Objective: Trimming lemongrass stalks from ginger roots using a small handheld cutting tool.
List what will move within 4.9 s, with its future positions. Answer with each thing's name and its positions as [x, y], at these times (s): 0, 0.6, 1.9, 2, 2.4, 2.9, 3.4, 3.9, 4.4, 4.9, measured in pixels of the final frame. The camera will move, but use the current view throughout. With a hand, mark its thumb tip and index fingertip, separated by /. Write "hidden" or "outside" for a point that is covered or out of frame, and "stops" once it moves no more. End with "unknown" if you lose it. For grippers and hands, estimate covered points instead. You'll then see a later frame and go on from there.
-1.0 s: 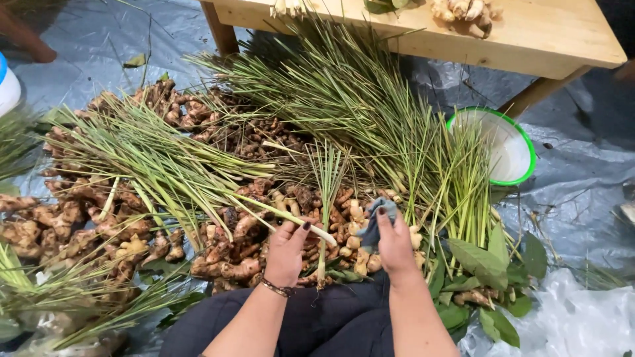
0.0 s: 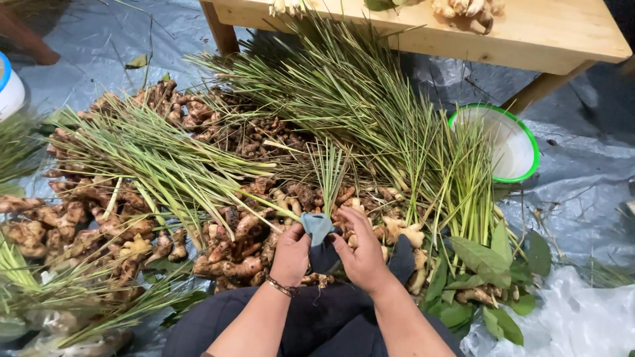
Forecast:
single lemongrass stalk: [262, 202] [261, 202] [405, 185] [409, 193] [414, 243] [414, 257] [308, 197] [360, 160] [412, 172] [437, 189]
blue-grey cloth: [319, 239] [322, 239] [376, 215] [393, 214] [436, 212] [473, 220] [522, 243] [336, 230] [377, 214] [412, 212]
left hand: [315, 228]/[317, 224] [316, 236]/[320, 226] [357, 278]/[349, 288] [364, 286]/[355, 296] [361, 304]/[350, 315] [317, 307]/[301, 312] [238, 262]/[245, 272] [339, 255]/[343, 262] [362, 281]/[358, 286] [377, 308]/[362, 311]
right hand: [333, 233]/[339, 206] [331, 243]/[325, 240] [395, 205]/[380, 209] [409, 205]/[402, 208] [442, 199]/[435, 198] [488, 212]/[485, 210] [530, 241]/[531, 233] [340, 235]/[330, 229] [393, 213]/[378, 213] [427, 205]/[417, 204]

